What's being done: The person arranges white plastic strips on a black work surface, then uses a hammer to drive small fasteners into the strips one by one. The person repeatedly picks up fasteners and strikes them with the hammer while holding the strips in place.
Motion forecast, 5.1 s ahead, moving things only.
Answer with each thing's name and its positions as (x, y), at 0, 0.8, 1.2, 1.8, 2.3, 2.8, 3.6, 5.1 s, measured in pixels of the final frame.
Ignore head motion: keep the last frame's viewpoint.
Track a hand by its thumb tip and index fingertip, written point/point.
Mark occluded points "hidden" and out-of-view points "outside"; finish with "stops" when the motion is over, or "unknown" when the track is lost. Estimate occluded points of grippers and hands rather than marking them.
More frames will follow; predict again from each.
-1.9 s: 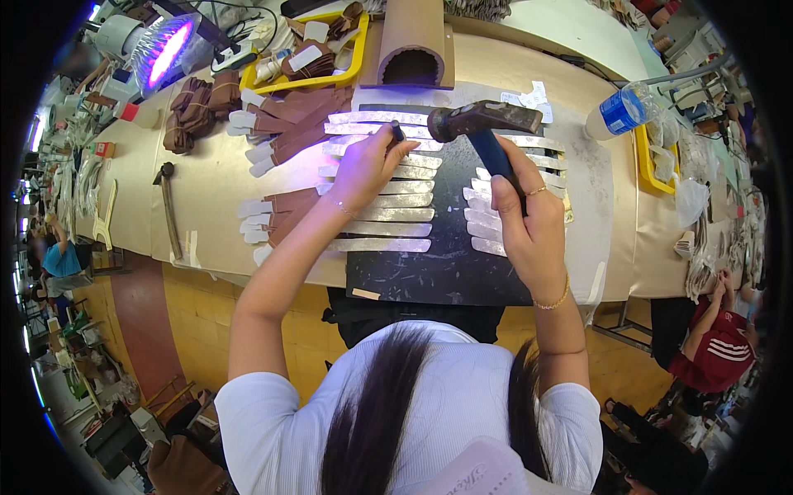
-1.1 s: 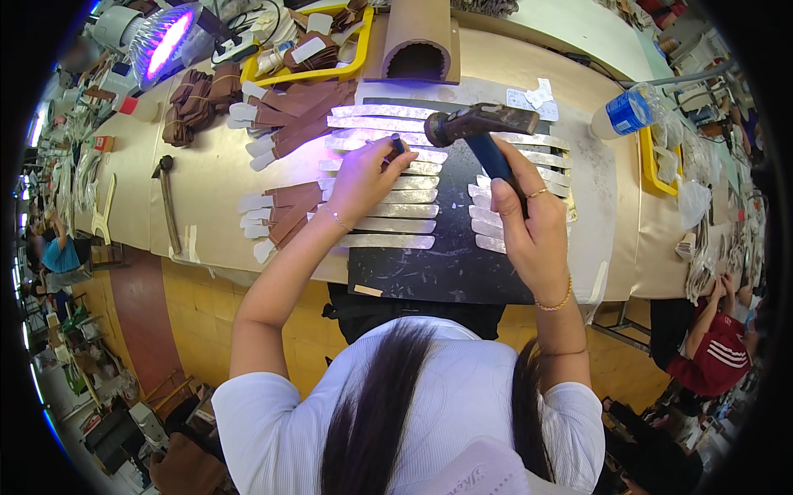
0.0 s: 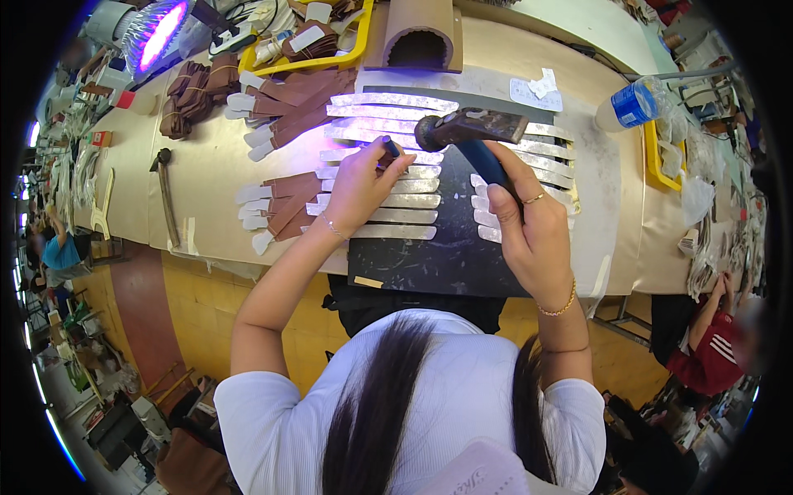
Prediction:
hammer with blue-taped handle: (476, 151) (477, 171) (500, 158) (486, 169) (514, 178) (500, 153) (511, 152) (511, 148)
small blue metal punch: (392, 148) (411, 161) (388, 138) (390, 164) (407, 175) (421, 164) (417, 151) (412, 137)
left hand: (412, 161)/(397, 158) (419, 172)/(404, 167) (410, 150)/(396, 152) (411, 177)/(395, 175) (420, 185)/(405, 182) (434, 179)/(413, 167) (436, 168)/(413, 155) (431, 152)/(423, 157)
right hand: (491, 187)/(490, 145) (476, 206)/(470, 155) (508, 203)/(510, 156) (494, 211)/(496, 173) (501, 216)/(496, 182) (513, 189)/(510, 149) (525, 190)/(523, 145) (525, 181)/(519, 138)

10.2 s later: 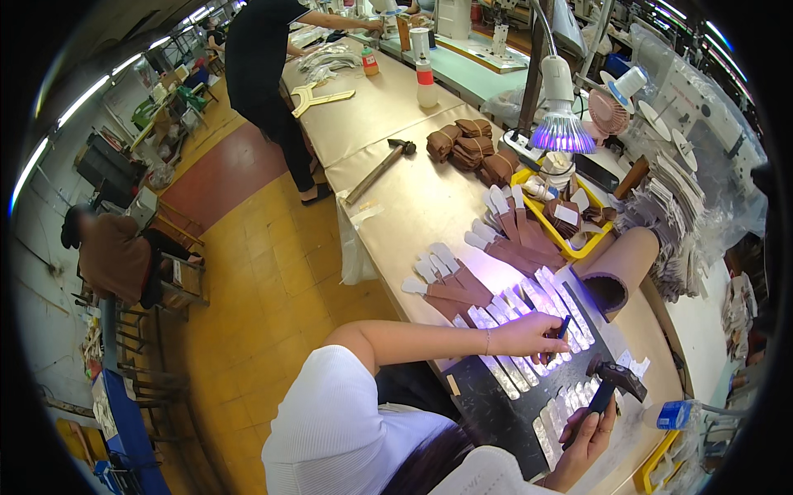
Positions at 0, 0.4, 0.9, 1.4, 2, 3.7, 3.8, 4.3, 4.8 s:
right hand: (595, 411)/(610, 389) (594, 409)/(607, 387) (590, 410)/(603, 387) (587, 411)/(601, 387) (584, 407)/(598, 383) (585, 400)/(585, 385) (585, 399)/(586, 384) (590, 400)/(585, 390) (590, 399)/(583, 392)

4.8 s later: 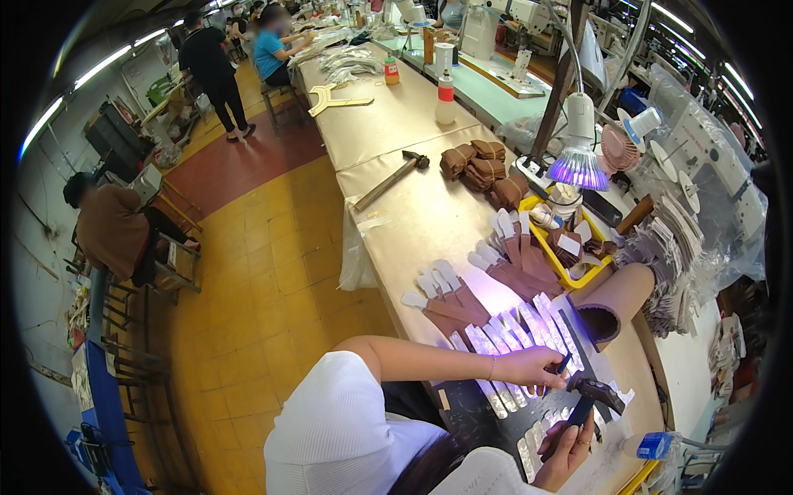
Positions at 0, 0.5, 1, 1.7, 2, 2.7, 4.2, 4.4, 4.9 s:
hammer with blue-taped handle: (584, 407) (577, 405) (577, 407) (575, 416) (584, 437) (587, 430) (544, 405) (546, 404) (559, 461)
small blue metal punch: (561, 365) (562, 368) (560, 364) (549, 360) (519, 339) (515, 360) hidden hidden (528, 369)
left hand: (560, 385)/(557, 382) (559, 386)/(555, 385) (560, 383)/(557, 381) (550, 377)/(547, 376) (523, 356)/(521, 354) (519, 375)/(516, 369) (517, 392)/(523, 384) (518, 391)/(523, 380) (531, 385)/(520, 370)
right hand: (577, 423)/(570, 417) (564, 424)/(573, 404) (564, 428)/(568, 411) (566, 436)/(575, 416) (575, 453)/(586, 432) (579, 446)/(585, 427) (543, 432)/(555, 406) (545, 429)/(558, 405) (534, 448)/(541, 439)

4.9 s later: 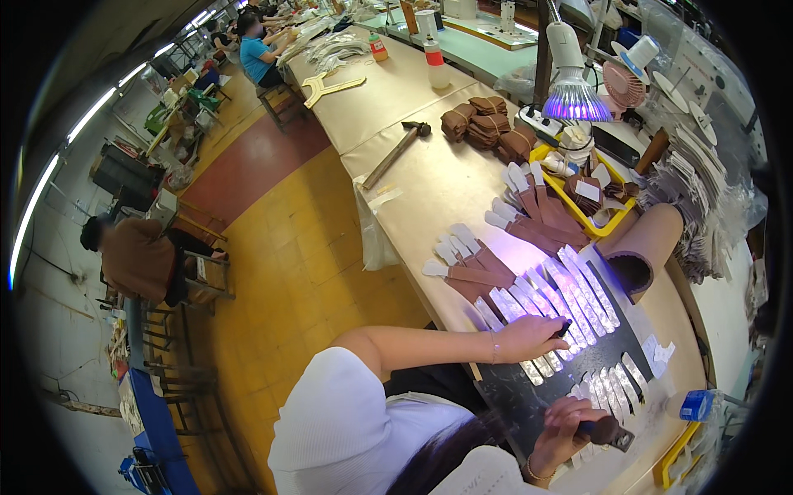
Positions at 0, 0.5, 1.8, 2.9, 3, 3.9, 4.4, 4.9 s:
hammer with blue-taped handle: (596, 431) (537, 418) (521, 424) (538, 415) (536, 414) (534, 421) (545, 423) (578, 444)
small blue metal punch: (561, 329) (560, 335) (557, 319) (566, 334) (561, 337) (563, 350) (562, 332) (537, 322)
left hand: (566, 346)/(554, 331) (564, 351)/(550, 338) (559, 340)/(548, 328) (570, 355)/(551, 345) (568, 357)/(550, 348) (565, 369)/(557, 363) (567, 350)/(553, 347) (546, 335)/(542, 331)
right hand: (569, 417)/(578, 407) (505, 400)/(514, 406) (504, 392)/(507, 399) (513, 389)/(509, 397) (513, 391)/(509, 399) (515, 391)/(505, 400) (524, 407)/(524, 399) (559, 420)/(553, 414)

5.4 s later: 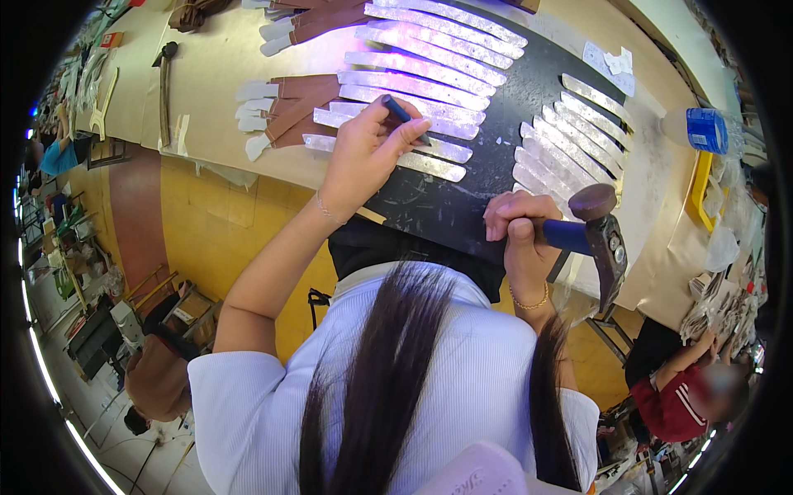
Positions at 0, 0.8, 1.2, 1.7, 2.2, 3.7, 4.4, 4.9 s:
hammer with blue-taped handle: (575, 236) (548, 221) (543, 178) (544, 184) (541, 179) (542, 179) (561, 265) (491, 267)
small blue metal punch: (401, 115) (447, 142) (411, 116) (410, 135) (415, 142) (438, 132) (450, 120) (485, 115)
left hand: (422, 123)/(417, 122) (450, 151)/(444, 138) (438, 127)/(407, 121) (434, 150)/(414, 143) (438, 153)/(419, 145) (452, 150)/(430, 127) (474, 150)/(451, 141) (508, 153)/(492, 140)
right hand: (513, 224)/(500, 214) (506, 233)/(524, 180) (527, 211)/(536, 180) (526, 217)/(536, 185) (523, 212)/(529, 185) (532, 224)/(532, 188) (515, 249)/(515, 256) (437, 250)/(460, 255)

